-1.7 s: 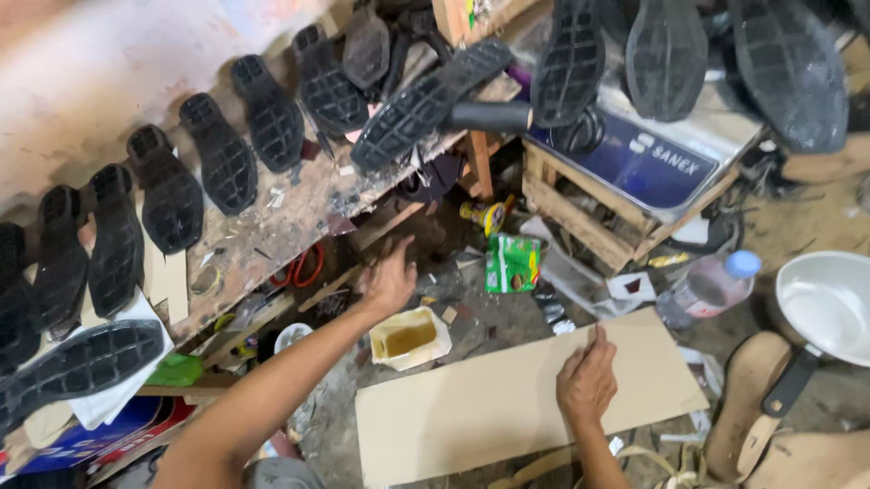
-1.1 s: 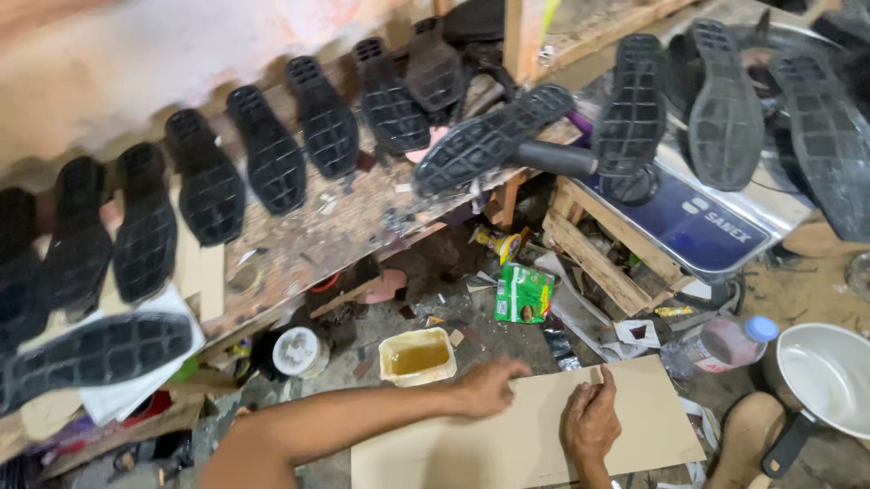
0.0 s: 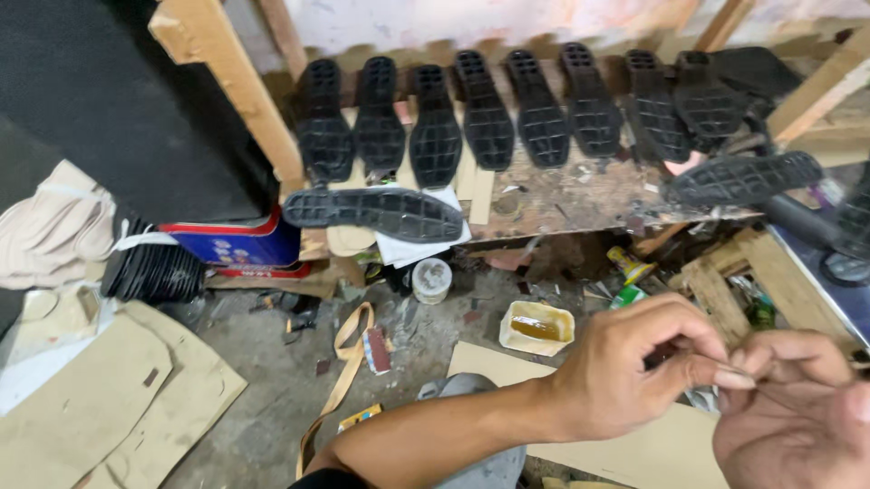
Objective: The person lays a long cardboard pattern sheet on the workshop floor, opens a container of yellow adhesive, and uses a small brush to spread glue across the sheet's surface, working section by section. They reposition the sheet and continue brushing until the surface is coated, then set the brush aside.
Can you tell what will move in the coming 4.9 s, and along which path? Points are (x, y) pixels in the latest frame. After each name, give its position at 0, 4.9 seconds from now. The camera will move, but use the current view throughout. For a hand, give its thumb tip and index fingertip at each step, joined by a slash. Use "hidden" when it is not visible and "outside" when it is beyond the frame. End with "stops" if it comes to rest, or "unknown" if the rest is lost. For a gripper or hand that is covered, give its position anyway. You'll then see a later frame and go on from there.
left hand: (720, 367)/(704, 358) (651, 321)/(661, 284)

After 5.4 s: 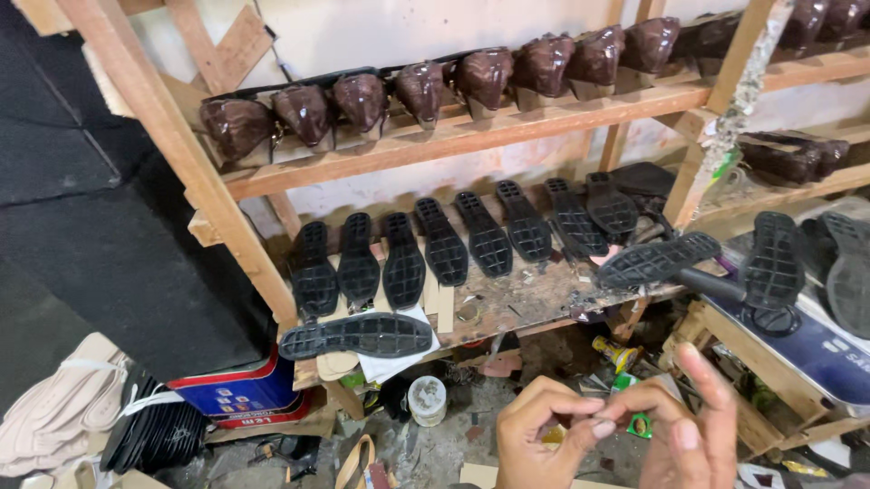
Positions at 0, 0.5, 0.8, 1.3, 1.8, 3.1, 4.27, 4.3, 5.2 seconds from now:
rectangular cream glue tub: (552, 436) (552, 436) (552, 436) hidden hidden (542, 444) (571, 385) (570, 387) (555, 382)
round jar of yellow adhesive: (427, 406) (427, 406) (427, 406) (427, 406) (427, 406) (427, 406) (427, 406) (427, 406) (459, 430)
round white lid: (427, 395) (427, 395) (427, 395) (427, 395) (427, 395) (427, 395) (427, 395) (427, 395) (464, 426)
left hand: (606, 424)/(595, 407) (600, 438)/(588, 435) (570, 431)/(584, 418) (569, 444)/(570, 418) (563, 455)/(556, 446) (533, 462)/(553, 401) (584, 401)/(585, 342) (583, 400)/(583, 343) (468, 425)/(464, 403)
right hand: (686, 426)/(690, 354) (666, 435)/(671, 365) (661, 445)/(667, 373) (658, 452)/(661, 377) (632, 430)/(631, 361) outside outside outside outside

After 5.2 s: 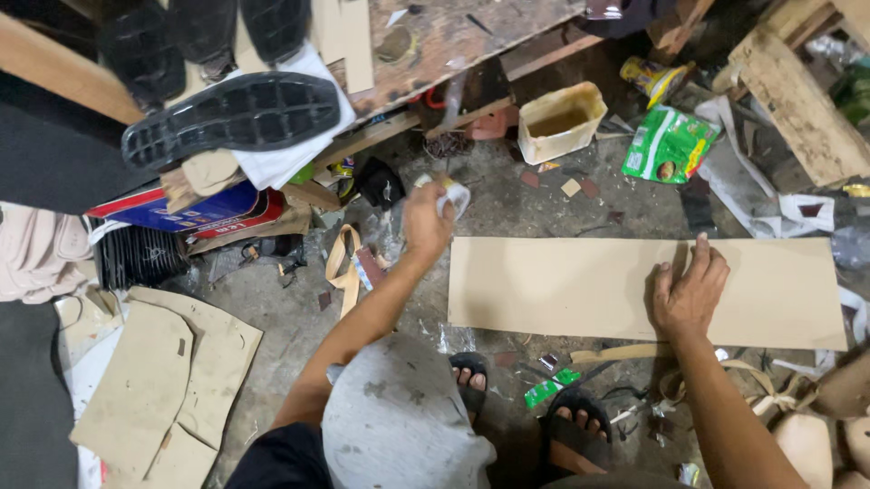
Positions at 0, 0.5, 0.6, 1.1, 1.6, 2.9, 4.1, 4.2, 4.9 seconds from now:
round jar of yellow adhesive: (443, 200) (413, 185) (411, 182) (549, 265) (553, 262) (560, 198) stops
round white lid: (447, 196) (413, 179) (412, 178) (549, 258) (622, 204) (638, 212) stops
left hand: (448, 194)/(441, 170) (439, 195)/(395, 154) (435, 195)/(394, 149) (558, 295)/(540, 217) (555, 289)/(546, 229) (531, 219)/(559, 176) (362, 130)/(346, 109) (359, 138)/(348, 118) (457, 294)/(464, 274)
right hand: (667, 265)/(703, 235) (662, 264)/(700, 234) (662, 263)/(701, 232) (542, 291)/(550, 223) (593, 246)/(662, 160) (627, 260)/(661, 227) (626, 252)/(662, 220) (628, 251)/(665, 220) (499, 294)/(499, 262)

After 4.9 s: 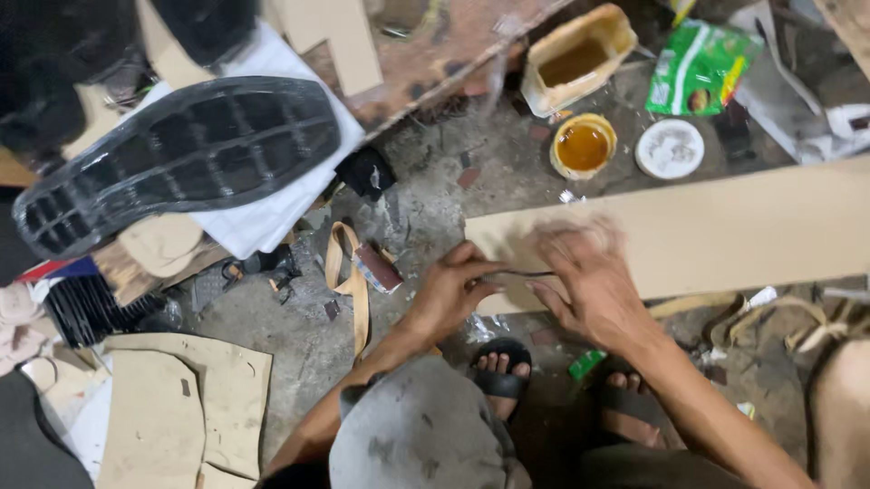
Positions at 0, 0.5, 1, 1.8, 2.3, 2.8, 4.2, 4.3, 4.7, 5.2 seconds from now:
small dark glue brush: (517, 273) (634, 247) (602, 149) outside outside (645, 260) (809, 218) (696, 237) (711, 147) (641, 149)
left hand: (494, 285)/(499, 261) (570, 241)/(584, 218) (569, 180)/(550, 116) (572, 202)/(556, 136) (510, 319)/(544, 279) (509, 322)/(544, 279) (510, 321)/(545, 279) (510, 322)/(545, 280) (516, 308)/(549, 274) (517, 304)/(544, 270)
right hand: (548, 282)/(545, 246) (637, 276)/(633, 254) (617, 168)/(605, 157) outside outside (682, 272)/(684, 260) (759, 252)/(762, 246) (731, 249)/(731, 243) (721, 171)/(718, 154) (659, 170)/(653, 155)

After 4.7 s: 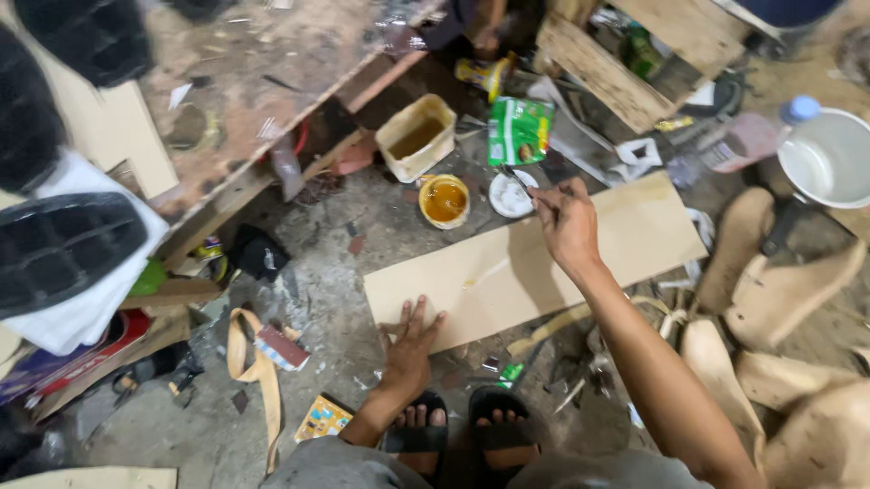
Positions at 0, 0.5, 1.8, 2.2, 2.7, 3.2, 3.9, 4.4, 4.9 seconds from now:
small dark glue brush: (525, 187) (473, 196) (453, 204) (557, 221) (721, 248) (642, 242) (678, 226) (664, 243) (616, 241)
left hand: (419, 354)/(442, 315) (419, 350)/(437, 313) (429, 229)/(414, 180) (428, 227)/(413, 181) (418, 344)/(432, 303) (407, 360)/(425, 321) stops
right hand: (537, 204)/(531, 191) (490, 211)/(483, 200) (468, 210)/(465, 212) (504, 225)/(499, 217) (730, 257)/(734, 245) (650, 259)/(648, 251) (666, 242)/(672, 241) (646, 265)/(652, 257) (621, 259)/(627, 259)

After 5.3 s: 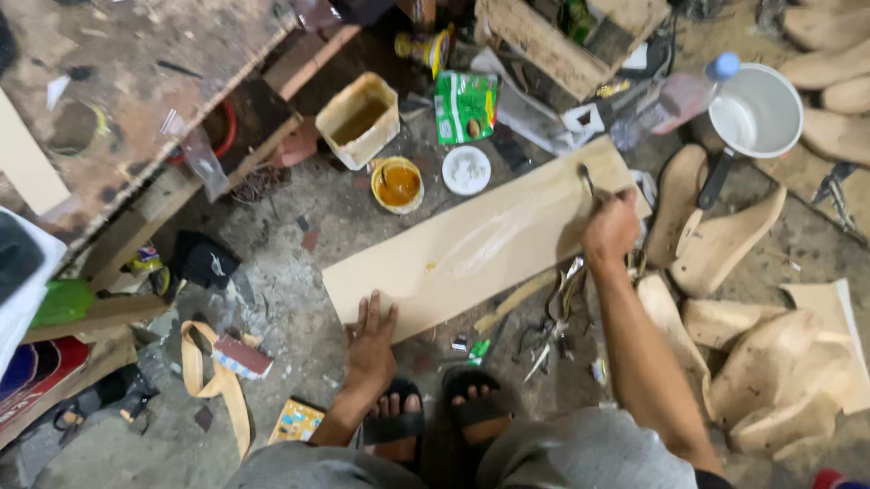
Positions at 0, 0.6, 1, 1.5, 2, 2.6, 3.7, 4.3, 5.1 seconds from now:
small dark glue brush: (591, 187) (408, 182) (485, 177) (586, 170) (502, 218) (450, 241) (483, 238) (419, 299) (520, 219)
left hand: (385, 344)/(394, 304) (387, 331)/(399, 295) (388, 333)/(398, 293) (408, 359)/(403, 315) (403, 377)/(406, 325) (403, 368)/(404, 323) (406, 384)/(403, 331) (404, 369)/(405, 328) (406, 380)/(402, 326)
right hand: (584, 207)/(585, 208) (426, 193)/(421, 191) (439, 193)/(438, 192) (599, 180)/(595, 175) (515, 231)/(510, 222) (462, 257)/(456, 252) (477, 264)/(471, 252) (471, 287)/(469, 276) (526, 248)/(531, 220)

